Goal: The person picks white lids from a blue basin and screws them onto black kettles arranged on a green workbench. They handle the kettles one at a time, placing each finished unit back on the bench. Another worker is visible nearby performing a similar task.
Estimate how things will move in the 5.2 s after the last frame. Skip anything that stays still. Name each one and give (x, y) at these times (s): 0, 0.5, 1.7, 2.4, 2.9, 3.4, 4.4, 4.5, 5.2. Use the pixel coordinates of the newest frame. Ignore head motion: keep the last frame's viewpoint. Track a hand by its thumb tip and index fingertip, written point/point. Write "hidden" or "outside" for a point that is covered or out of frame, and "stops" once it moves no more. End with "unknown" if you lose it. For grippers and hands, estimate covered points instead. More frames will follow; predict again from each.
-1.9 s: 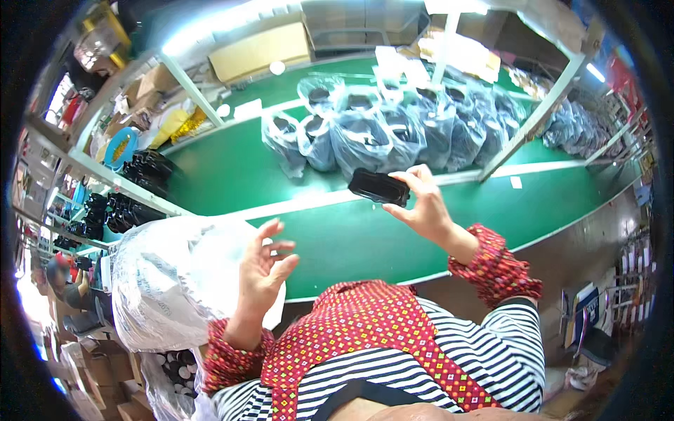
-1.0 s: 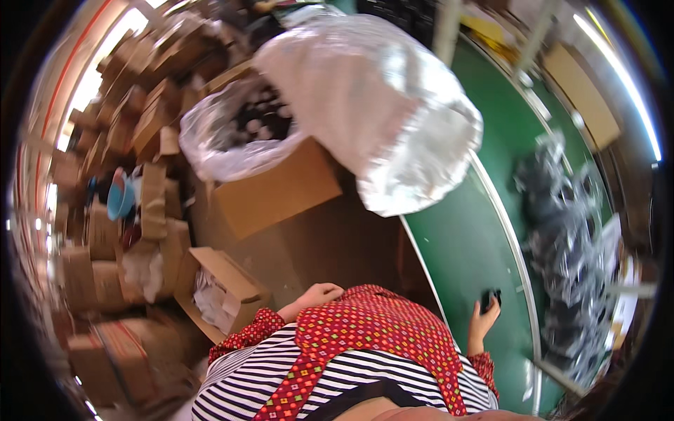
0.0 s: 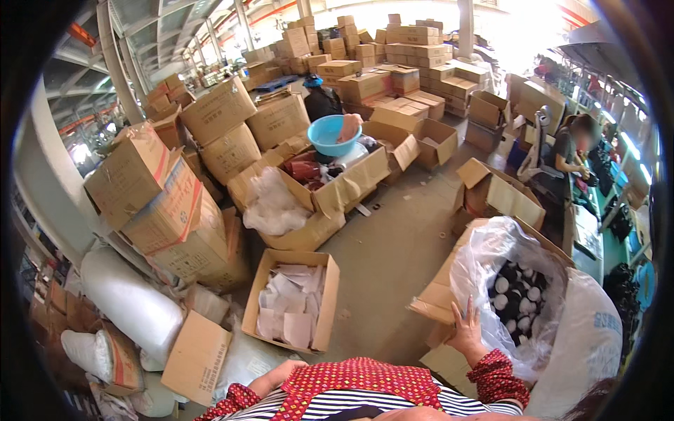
large white printed sack: (581, 342) (581, 342) (581, 342) (581, 342) (581, 342) (581, 342) (574, 376) (571, 382) (607, 351)
plastic-lined cardboard box of lids: (505, 295) (503, 286) (520, 241) (526, 279) (526, 283) (521, 296) (578, 275) stops
left hand: (311, 378)/(317, 374) (321, 303)/(324, 303) (432, 203)/(430, 207) (478, 174)/(476, 176) (521, 191)/(519, 194) (545, 214)/(543, 216) (609, 295)/(614, 308) (611, 307)/(617, 320) (602, 323)/(607, 337)
right hand: (448, 341)/(458, 306) (449, 340)/(450, 326) (504, 243)/(509, 240) (517, 256)/(513, 270) (508, 249)/(505, 259) (503, 241)/(502, 253) (583, 410)/outside unknown

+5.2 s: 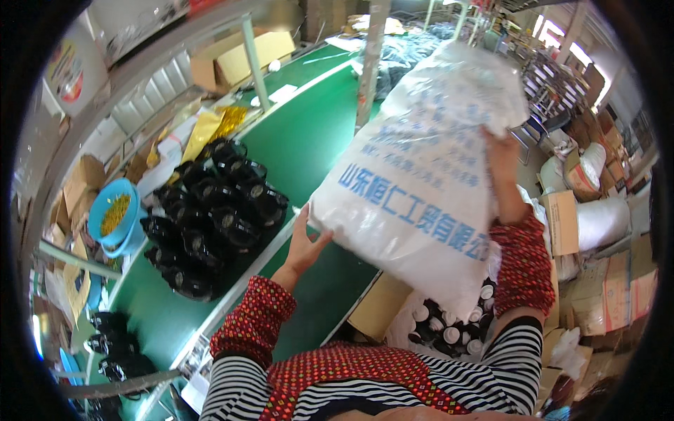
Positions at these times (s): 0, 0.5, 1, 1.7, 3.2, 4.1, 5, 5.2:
large white printed sack: (427, 174) (548, 149) (527, 169) (441, 170) (356, 162) stops
blue basin of lids: (388, 247) (388, 247) (369, 216) (285, 345) (230, 384) stops
black and white kettle lid: hidden hidden hidden hidden (222, 372) (269, 179) stops
black and white kettle lid: hidden hidden hidden hidden (204, 385) (237, 367) hidden hidden
left hand: (332, 231)/(307, 205) (365, 215)/(345, 217) (337, 250)/(334, 247) (260, 392)/(256, 385) (213, 386)/(197, 385) (252, 378)/(240, 361) (245, 371)/(238, 363) (248, 372)/(235, 362)
right hand: (485, 130)/(489, 126) (627, 126)/(633, 121) (590, 128)/(594, 120) (480, 113)/(492, 101) (244, 370)/(220, 356) (291, 180)/(265, 169) (285, 189)/(274, 160) (289, 185)/(267, 164)

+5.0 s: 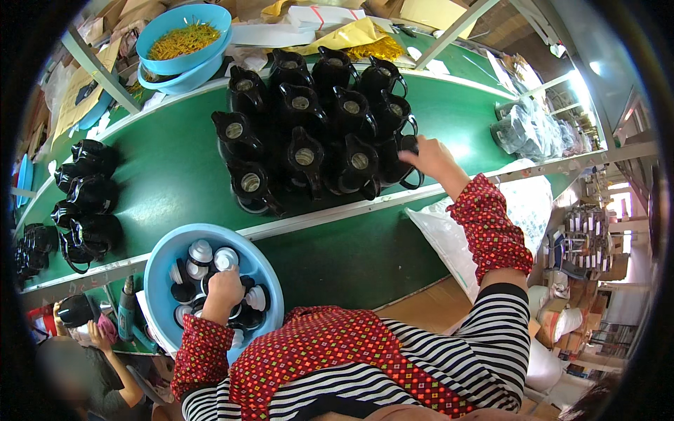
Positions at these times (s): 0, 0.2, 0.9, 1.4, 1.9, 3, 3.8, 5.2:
black and white kettle lid: hidden hidden (239, 265) (319, 250) (368, 161) (370, 153) (366, 154) hidden
black and white kettle lid: hidden hidden (226, 298) (293, 298) (269, 298) (268, 295) (282, 262) (320, 145)
left hand: (237, 286)/(232, 272) (238, 288)/(229, 270) (239, 271)/(234, 250) (302, 256)/(303, 248) (262, 287)/(273, 280) (262, 288)/(271, 274) (294, 283)/(275, 236) (208, 288)/(176, 269)
right hand: (404, 166)/(410, 134) (411, 168)/(406, 135) (360, 182)/(375, 142) (323, 266)/(312, 219) (383, 172)/(358, 146) (377, 167)/(369, 132) (353, 157)/(384, 149) (321, 162)/(324, 122)

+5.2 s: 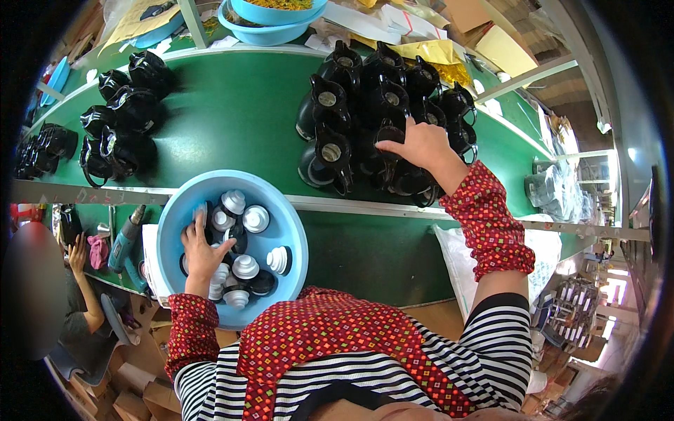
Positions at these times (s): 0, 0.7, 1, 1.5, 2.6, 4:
black and white kettle lid: hidden hidden hidden (231, 222) (479, 133) (473, 135)
black and white kettle lid: hidden hidden hidden (208, 213) (258, 209) (247, 213)
left hand: (225, 241)/(198, 212) (218, 220)/(201, 196) (228, 214)/(209, 192) (206, 216)/(201, 206) (252, 207)/(254, 203) (235, 219)/(247, 208)
right hand: (387, 156)/(399, 121) (383, 155)/(399, 129) (368, 141)/(400, 136) (240, 216)/(227, 211) (470, 137)/(486, 123) (471, 147)/(465, 121)

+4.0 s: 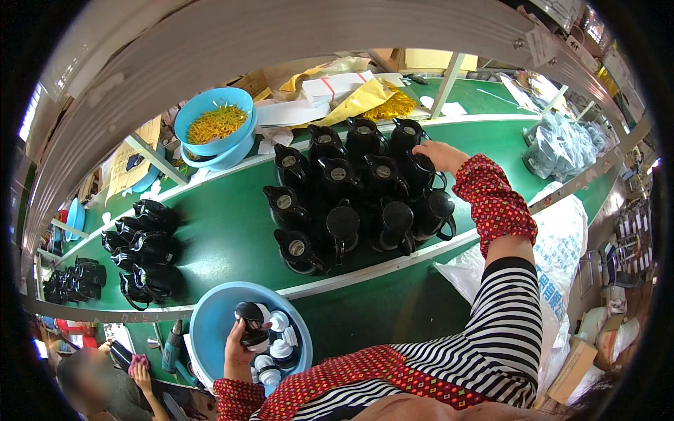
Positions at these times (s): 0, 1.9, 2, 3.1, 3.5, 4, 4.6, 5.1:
black and white kettle lid: hidden hidden hidden (292, 260) (317, 242) (353, 293) (404, 173) (422, 120)
black and white kettle lid: (250, 315) (252, 312) (251, 312) (273, 273) (296, 262) (327, 315) (295, 292) (297, 295)
black and white kettle lid: (254, 338) (256, 337) (255, 337) (277, 301) (293, 294) (313, 332) (294, 309) (292, 310)
left hand: (240, 321)/(250, 311) (242, 319)/(253, 309) (241, 318)/(253, 308) (261, 278)/(281, 258) (278, 267)/(303, 245) (305, 315)/(334, 299) (280, 290)/(300, 282) (283, 288)/(304, 293)
right hand: (432, 171)/(413, 150) (411, 159)/(426, 146) (412, 159)/(428, 148) (408, 156)/(426, 150) (360, 188)/(357, 171) (335, 276)/(330, 299) (420, 124)/(425, 111) (430, 131)/(415, 113)

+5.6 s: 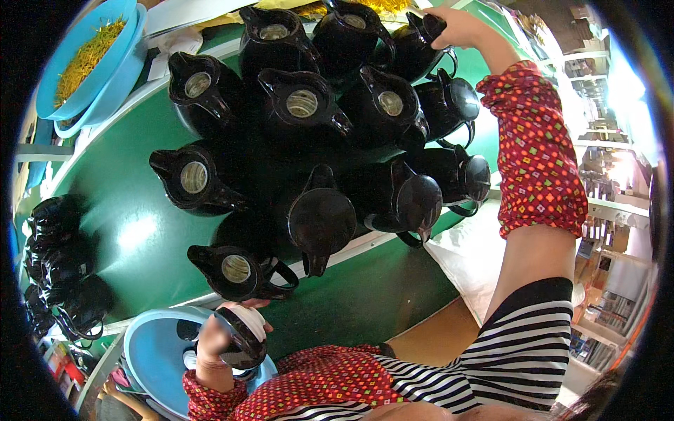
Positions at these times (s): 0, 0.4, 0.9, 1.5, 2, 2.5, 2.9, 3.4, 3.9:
black and white kettle lid: (241, 329) (234, 332) (216, 325) (200, 290) (277, 215) (365, 181) (409, 86) (416, 94) (417, 87)
black and white kettle lid: (240, 358) (240, 362) (226, 355) (213, 338) (263, 289) (318, 300) (274, 334) (252, 358) (246, 344)
left hand: (222, 337)/(251, 315) (216, 341)/(236, 308) (193, 338)/(213, 299) (175, 315)/(203, 262) (257, 242)/(252, 205) (314, 241)/(323, 213) (245, 303)/(284, 281) (234, 379)/(261, 314) (239, 375)/(249, 298)
right hand: (423, 36)/(428, 13) (416, 32)/(426, 23) (418, 34)/(440, 27) (414, 31)/(429, 13) (317, 205)/(267, 94) (352, 226)/(343, 136) (413, 109)/(398, 64) (394, 124)/(388, 53) (407, 110)/(403, 66)

